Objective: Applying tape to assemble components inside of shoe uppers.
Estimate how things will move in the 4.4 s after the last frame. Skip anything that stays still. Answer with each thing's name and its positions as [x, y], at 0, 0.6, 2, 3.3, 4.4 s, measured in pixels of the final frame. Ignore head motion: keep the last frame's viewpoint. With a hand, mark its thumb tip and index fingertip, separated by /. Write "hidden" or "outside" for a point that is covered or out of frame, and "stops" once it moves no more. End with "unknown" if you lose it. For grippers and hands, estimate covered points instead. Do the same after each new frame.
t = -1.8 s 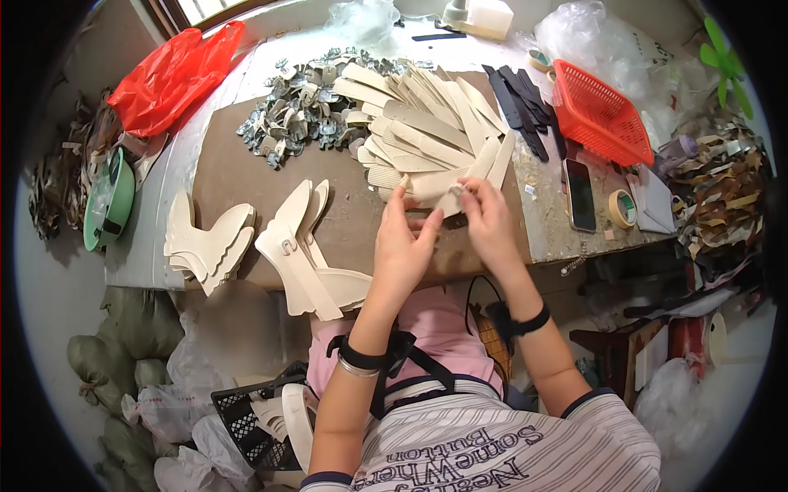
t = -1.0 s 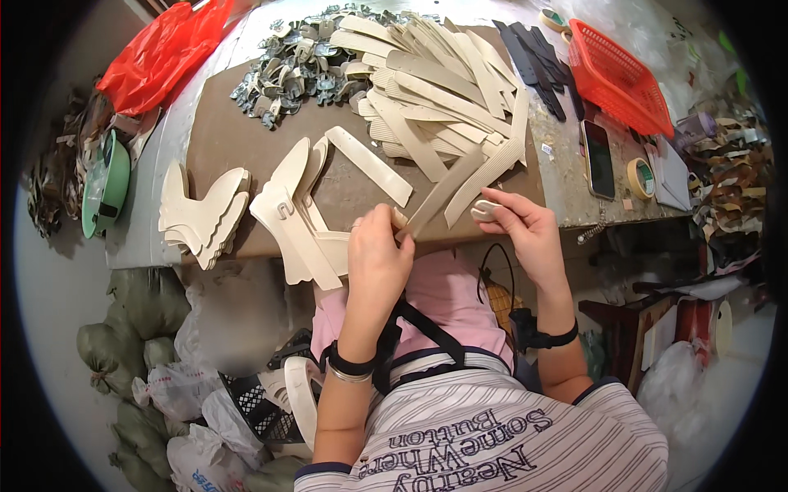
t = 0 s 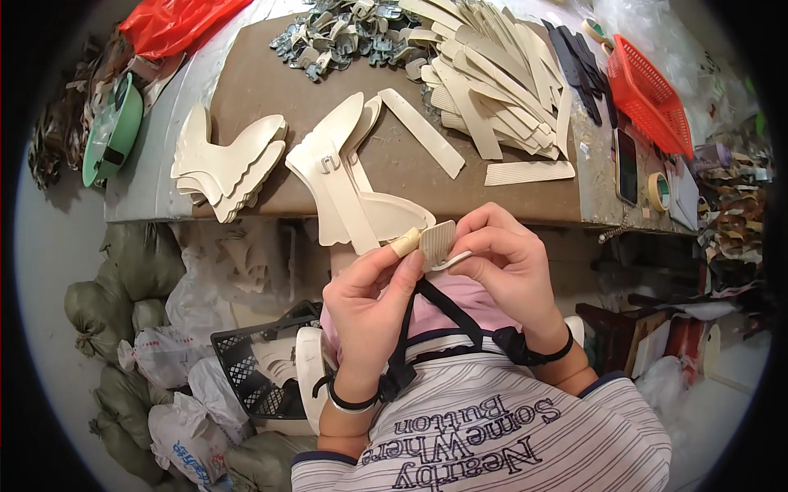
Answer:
cream metal buckle: [453, 260] [452, 272] [406, 296] [398, 288] [420, 300]
cream ribbed strap: [436, 246] [437, 250] [408, 279] [419, 258] [420, 288]
left hand: [416, 260]/[411, 236] [415, 266]/[409, 244] [400, 304]/[360, 258] [384, 297]/[390, 274] [434, 306]/[422, 284]
right hand: [454, 264]/[452, 252] [455, 278]/[457, 266] [419, 296]/[433, 267] [425, 282]/[431, 264] [437, 297]/[440, 279]

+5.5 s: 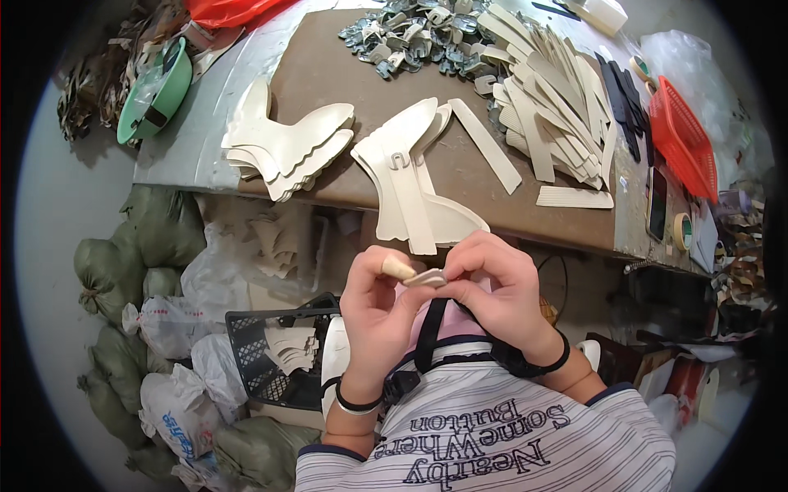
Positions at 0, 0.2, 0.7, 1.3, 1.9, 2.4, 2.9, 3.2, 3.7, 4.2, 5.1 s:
cream metal buckle: [426, 280] [444, 316] [454, 290] [481, 285] [489, 269] [484, 276] [464, 323] [468, 310] [468, 302] [468, 294] hidden
cream ribbed strap: [425, 274] [424, 295] [447, 287] [476, 288] [478, 275] [476, 275] [516, 234] [502, 252] [502, 247] [461, 287] hidden
cream scalloped shoe upper: [278, 139] [278, 139] [278, 139] [274, 132] [470, 230] [484, 247] [464, 246] [456, 252] [483, 311] [483, 267] [469, 291]
left hand: [434, 281]/[406, 267] [440, 326]/[418, 334] [349, 219]/[341, 207] [246, 141]/[237, 136] [431, 280]/[425, 258] [453, 293]/[448, 273] [431, 285]/[441, 272] [428, 303]/[435, 278] [454, 317]/[444, 299] [465, 310]/[439, 282] [462, 340]/[468, 352]
right hand: [442, 289]/[447, 273] [448, 307]/[450, 287] [465, 294]/[462, 283] [489, 293]/[488, 260] [485, 280]/[490, 260] [483, 283]/[490, 268] [485, 312]/[480, 308] [478, 301]/[490, 291] [477, 303]/[487, 289] [483, 301]/[528, 201] [483, 344]/[476, 331]

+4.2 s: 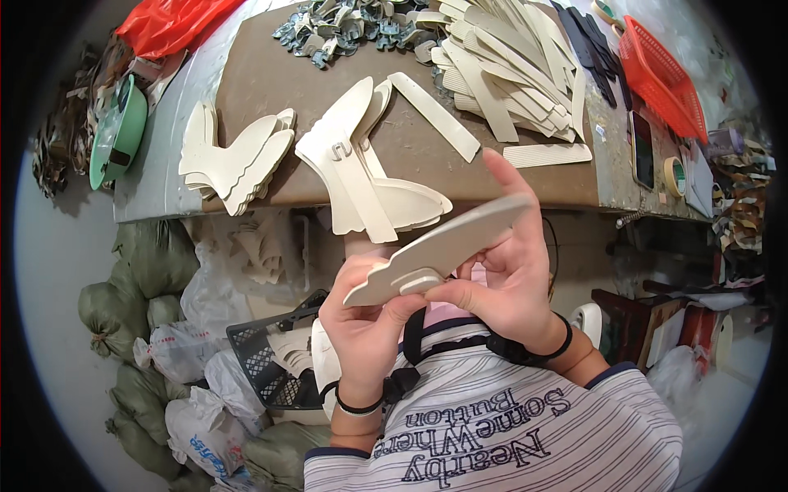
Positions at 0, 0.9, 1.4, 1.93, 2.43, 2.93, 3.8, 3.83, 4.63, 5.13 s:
cream metal buckle: [420, 284] hidden hidden hidden hidden [352, 161] [344, 161] stops
cream ribbed strap: [415, 276] hidden hidden hidden hidden [372, 199] [366, 198] stops
cream scalloped shoe upper: [437, 250] [429, 277] [418, 289] [407, 296] [402, 304] [344, 180] stops
cream ribbed strap: [435, 116] [435, 116] [435, 116] [435, 116] [435, 116] [435, 116] [435, 116] [435, 116] [473, 150] [445, 226]
cream metal buckle: hidden hidden hidden hidden hidden hidden [404, 23] [405, 23] [463, 118] [507, 221]
left hand: [423, 300]/[391, 274] [431, 331]/[435, 344] [424, 334]/[418, 328] [415, 345]/[424, 355] [394, 323]/[374, 316] [323, 159]/[307, 149] [447, 142]/[438, 130] [445, 129]/[434, 117] [473, 172]/[459, 151] [443, 228]/[443, 213]
right hand: [437, 289]/[472, 169] [450, 334]/[442, 319] [448, 329]/[452, 322] [436, 332]/[444, 330] [435, 318]/[426, 341] [453, 203]/[446, 203] [413, 23]/[405, 20] [411, 21]/[404, 14] [496, 159]/[474, 148] [510, 214]/[501, 191]

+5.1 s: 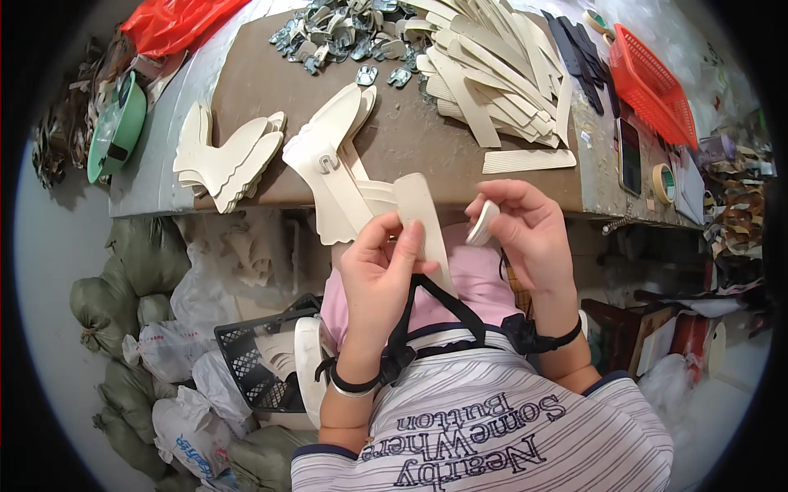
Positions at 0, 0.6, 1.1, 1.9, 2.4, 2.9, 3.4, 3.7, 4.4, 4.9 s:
cream ribbed strap: [422, 228] [422, 237] [417, 244] [391, 262] [398, 267] [404, 264] [385, 292] [397, 287] [378, 264] [387, 283]
cream metal buckle: [483, 223] [433, 250] [424, 262] [393, 277] [379, 290] [389, 287] [381, 301] [396, 294] [383, 273] [392, 295]
left hand: [419, 228]/[421, 215] [405, 262]/[405, 246] [415, 276]/[400, 260] [386, 284]/[373, 258] [348, 289]/[370, 268] [375, 297]/[373, 271] [394, 298]/[381, 286] [408, 301]/[392, 286] [384, 277]/[364, 260] [197, 163]/[179, 171]
right hand: [485, 215]/[477, 193] [438, 253]/[436, 241] [431, 266]/[425, 247] [414, 277]/[422, 259] [401, 292]/[405, 281] [404, 290]/[416, 272] [409, 291]/[402, 277] [412, 290]/[416, 281] [399, 277]/[393, 269] [407, 298]/[400, 277]

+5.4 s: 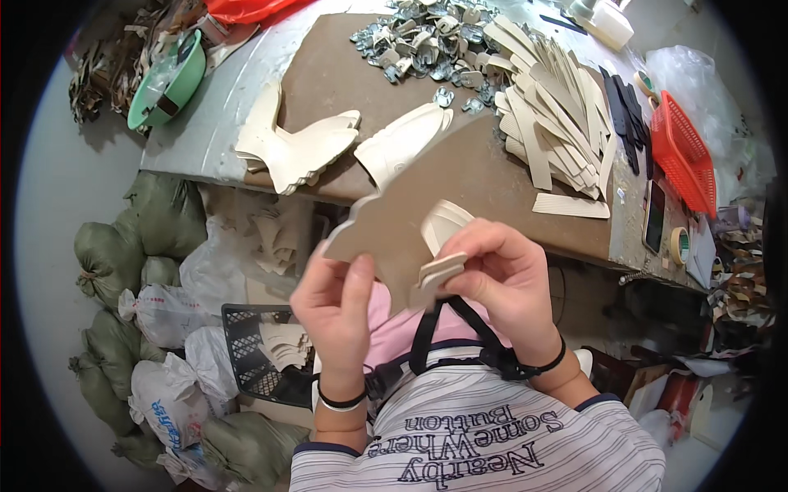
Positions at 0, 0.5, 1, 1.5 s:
cream ribbed strap: [433, 277] [474, 266] [485, 255] [543, 262]
cream metal buckle: [443, 272] [478, 272] [470, 289] hidden
cream scalloped shoe upper: [400, 215] [472, 238] [460, 279] [415, 325]
left hand: [364, 256]/[357, 231] [430, 292]/[424, 268] [451, 306]/[444, 281] [433, 323]/[406, 308]
right hand: [450, 286]/[451, 257] [480, 277]/[483, 250] [472, 290]/[475, 271] [449, 325]/[466, 307]

